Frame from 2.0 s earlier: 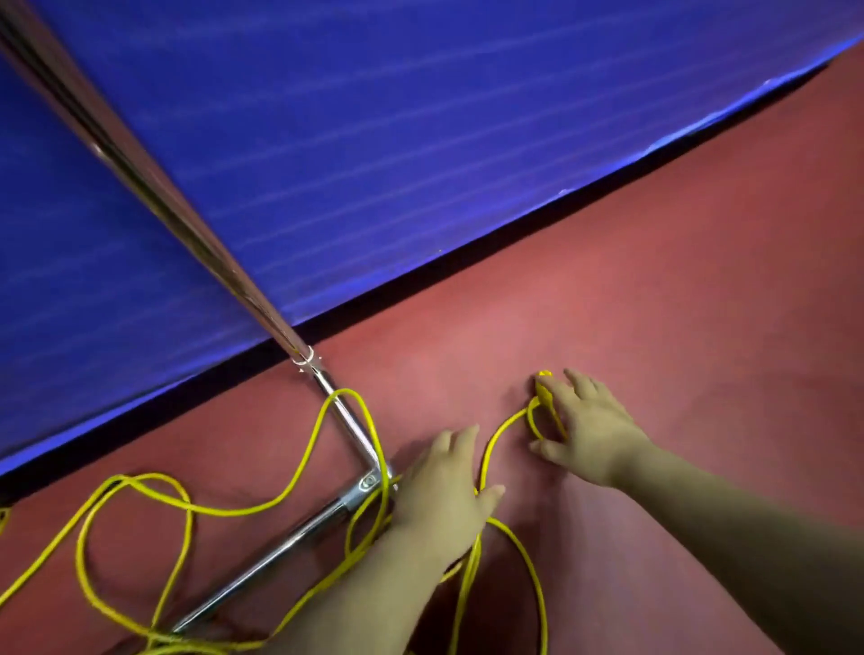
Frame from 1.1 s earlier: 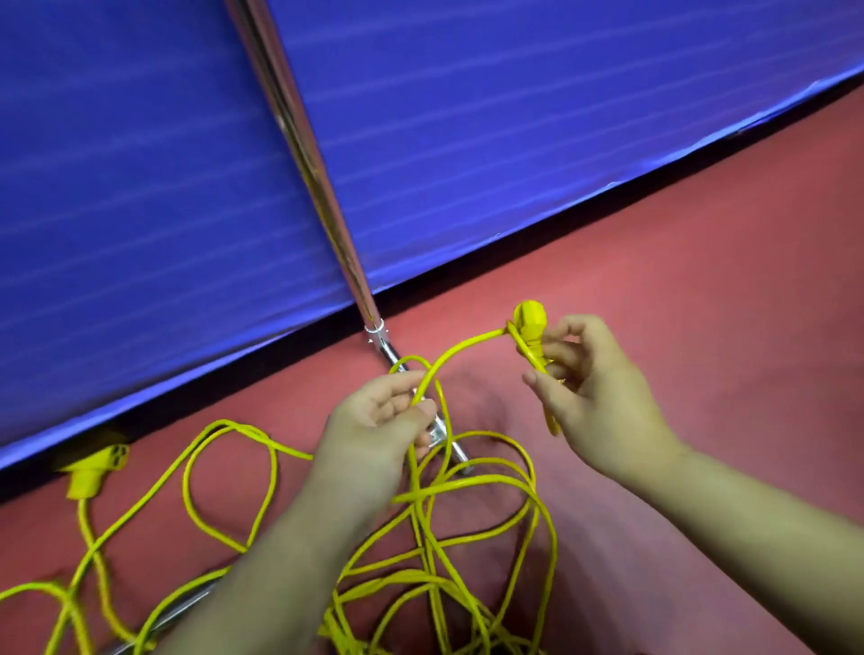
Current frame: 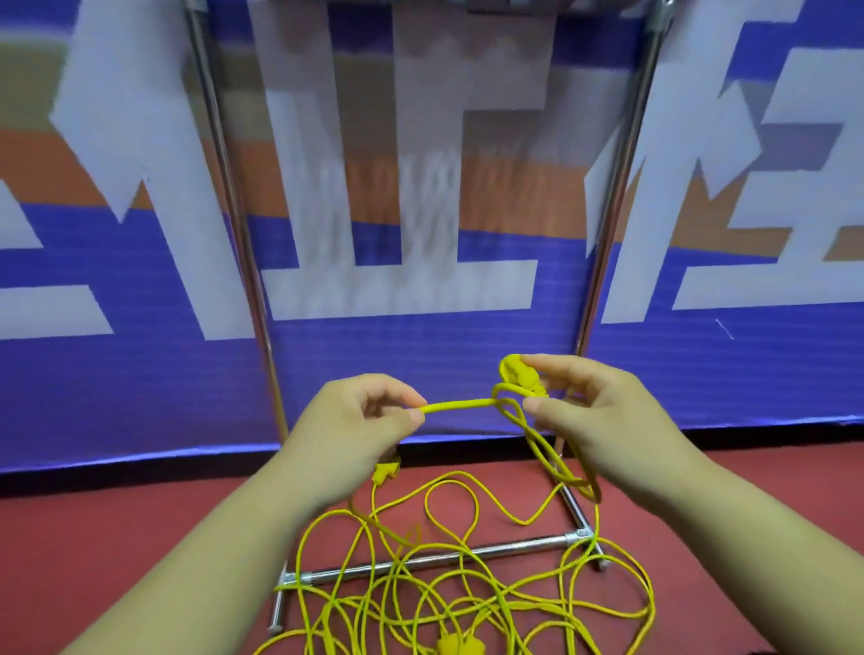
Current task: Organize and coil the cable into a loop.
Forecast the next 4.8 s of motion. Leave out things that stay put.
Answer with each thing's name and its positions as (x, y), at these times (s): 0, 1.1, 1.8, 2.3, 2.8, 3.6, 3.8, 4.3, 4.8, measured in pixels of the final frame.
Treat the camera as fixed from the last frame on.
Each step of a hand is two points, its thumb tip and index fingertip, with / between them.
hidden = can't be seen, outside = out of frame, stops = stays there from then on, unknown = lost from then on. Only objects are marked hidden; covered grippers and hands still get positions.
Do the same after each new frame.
yellow power cable: (466, 404) (451, 462) (460, 450) (456, 454) (455, 450) (447, 461) (450, 471) (461, 437) (474, 426)
left hand: (415, 412)/(421, 408) (465, 396)/(462, 358) (462, 381)/(473, 377) (441, 380)/(457, 358) (450, 389)/(464, 379) (408, 358)/(422, 352) (414, 377)/(416, 359) (423, 387)/(426, 342) (423, 376)/(421, 330)
right hand: (525, 402)/(518, 361) (514, 391)/(500, 369) (509, 414)/(504, 382) (530, 360)/(527, 346) (529, 370)/(534, 355) (502, 408)/(497, 394) (509, 388)/(504, 377) (537, 365)/(535, 349) (468, 432)/(476, 410)

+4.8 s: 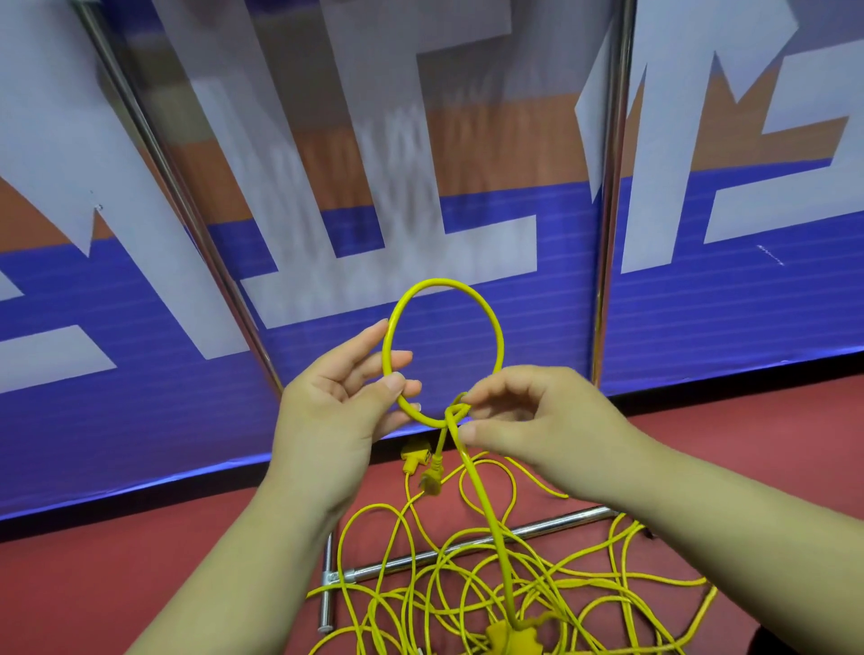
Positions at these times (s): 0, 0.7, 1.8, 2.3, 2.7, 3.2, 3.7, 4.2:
yellow power cable: (456, 435) (434, 451) (441, 480) (445, 473) (425, 488) (435, 474) (469, 490) (442, 486)
left hand: (400, 378)/(388, 326) (370, 391)/(392, 344) (423, 414)/(430, 380) (405, 410)/(413, 387) (409, 404)/(415, 382) (409, 417)/(413, 378) (456, 447)/(441, 378) (408, 399)/(420, 382)
right hand: (458, 437)/(465, 408) (508, 378)/(499, 361) (502, 383)/(479, 362) (489, 366)/(480, 369) (472, 398)/(464, 401) (507, 394)/(506, 404) (486, 364)/(479, 373) (492, 400)/(492, 379)

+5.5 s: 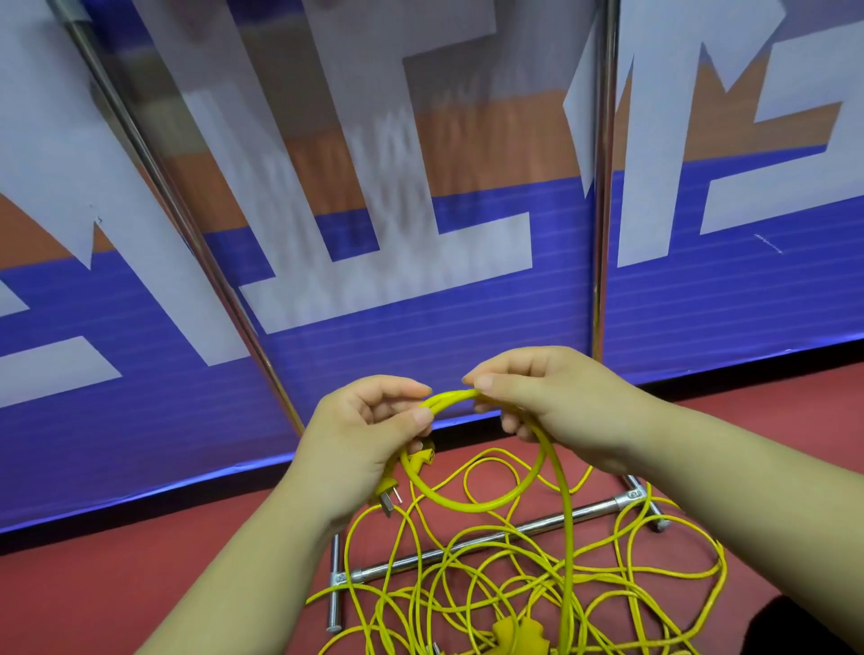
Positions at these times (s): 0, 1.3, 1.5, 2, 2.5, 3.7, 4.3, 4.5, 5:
yellow power cable: (473, 508) (469, 457) (467, 463) (465, 478) (494, 436) (456, 453) (462, 447) (461, 447) (455, 461)
left hand: (426, 415)/(427, 394) (417, 414)/(419, 392) (405, 402)/(406, 379) (406, 399)/(409, 372) (376, 391)/(381, 374) (414, 428)/(408, 450) (358, 412)/(366, 398) (368, 400)/(372, 405) (347, 381)/(363, 380)
right hand: (474, 383)/(465, 388) (506, 355)/(493, 355) (509, 368)/(492, 359) (476, 392)/(477, 382) (508, 344)/(502, 344) (530, 357)/(528, 353) (510, 412)/(502, 379) (511, 421)/(501, 383) (492, 451)/(498, 437)

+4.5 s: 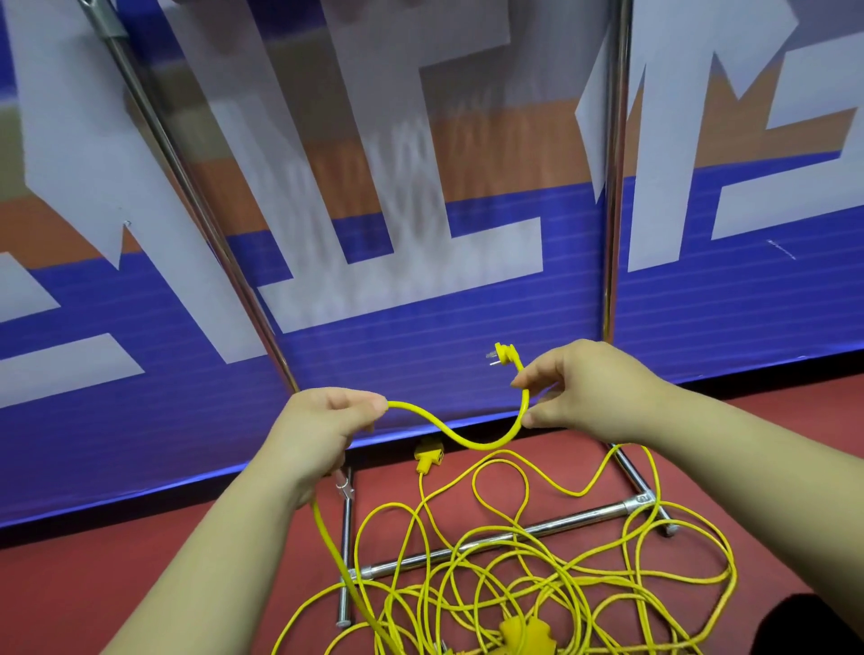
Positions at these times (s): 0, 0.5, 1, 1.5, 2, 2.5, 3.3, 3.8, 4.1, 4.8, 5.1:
yellow power cable: (473, 444) (467, 457) (463, 488) (372, 517) (430, 482) (458, 460) (441, 463) (427, 463) (423, 463) (405, 482) (414, 478)
left hand: (383, 397)/(387, 402) (364, 379)/(379, 377) (380, 363)/(398, 360) (344, 361)/(355, 352) (321, 327)/(343, 334) (312, 332)/(346, 338) (368, 349)/(377, 348) (395, 364)/(402, 342) (397, 356)/(411, 335) (365, 359)/(384, 340) (398, 409)/(413, 376)
right hand: (521, 420)/(512, 383) (503, 449)/(508, 436) (460, 461)/(457, 460) (492, 439)/(487, 434) (446, 434)/(436, 440) (443, 437)/(442, 433) (500, 365)/(494, 365) (500, 361)/(496, 365) (501, 360)/(499, 365) (461, 420)/(458, 424) (472, 395)/(478, 422)

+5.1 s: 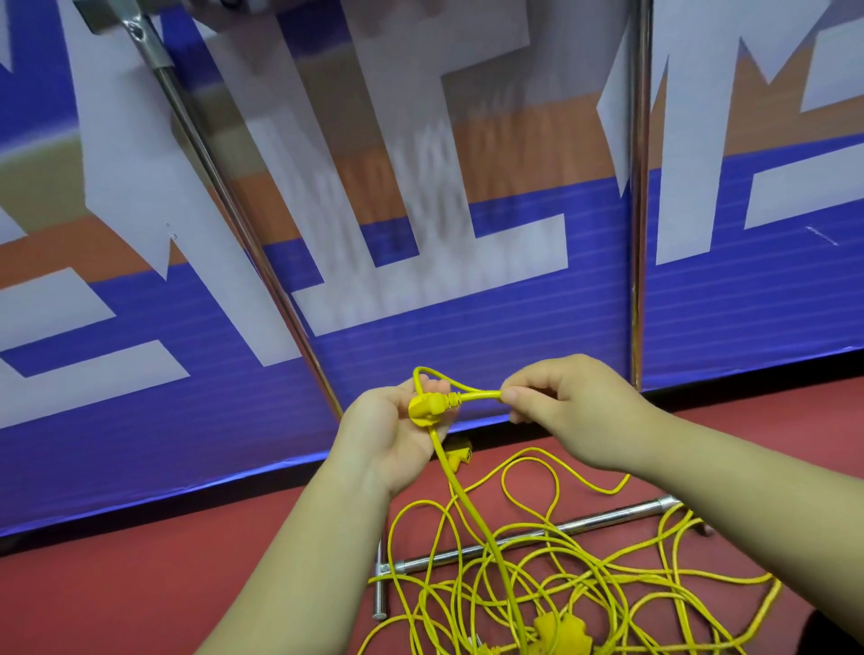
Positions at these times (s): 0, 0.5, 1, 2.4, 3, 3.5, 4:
yellow power cable: (448, 470) (434, 476) (453, 469) (423, 458) (448, 502) (478, 510) (493, 546)
left hand: (431, 405)/(443, 373) (437, 397)/(449, 393) (460, 383)/(464, 382) (343, 348)/(364, 351) (432, 387)/(447, 398) (431, 389)/(441, 379) (468, 404)/(471, 404)
right hand: (502, 389)/(509, 415) (522, 357)/(511, 370) (488, 394)/(483, 402) (491, 415)/(474, 421) (488, 393)/(493, 414) (494, 391)/(492, 350) (497, 359)/(496, 355)

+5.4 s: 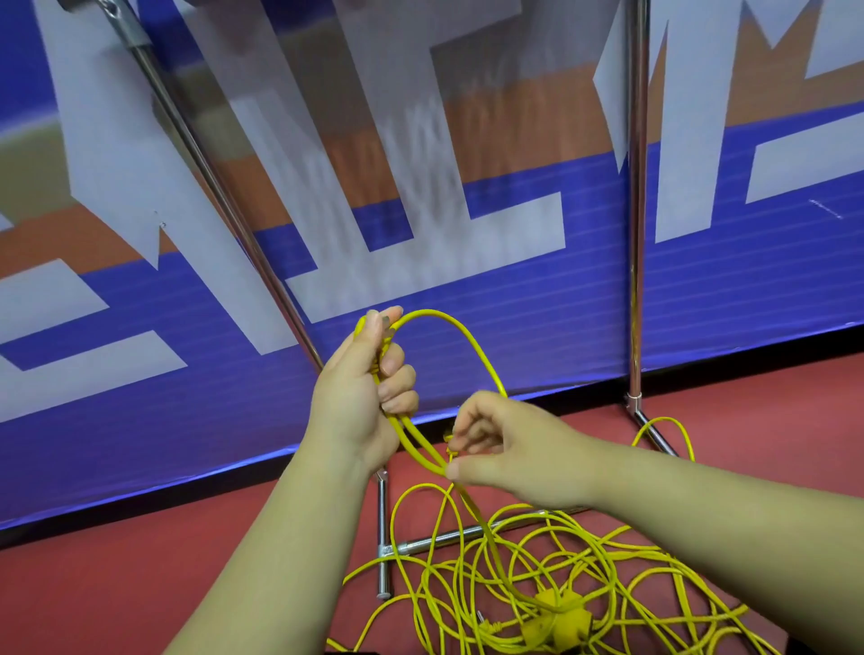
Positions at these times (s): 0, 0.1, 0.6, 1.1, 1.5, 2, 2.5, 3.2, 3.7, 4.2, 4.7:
yellow power cable: (439, 466) (436, 467) (470, 544) (492, 528) (509, 516) (465, 502) (397, 429) (411, 463) (446, 499) (491, 494) (412, 342)
left hand: (379, 313)/(406, 311) (371, 311)/(401, 313) (426, 347)/(426, 367) (418, 358)/(445, 371) (436, 339)/(457, 349) (399, 347)/(408, 363) (301, 310)/(312, 333) (289, 352)/(284, 371) (408, 388)/(399, 385) (478, 404)/(467, 407) (333, 351)/(325, 338)
right hand: (442, 476)/(457, 437) (439, 487)/(451, 451) (481, 371)/(480, 375) (546, 273)/(544, 278) (570, 272)/(566, 276) (533, 336)/(534, 338) (450, 496)/(445, 470) (505, 450)/(501, 453) (490, 402)/(496, 401) (477, 375)/(484, 374) (544, 412)/(543, 402)

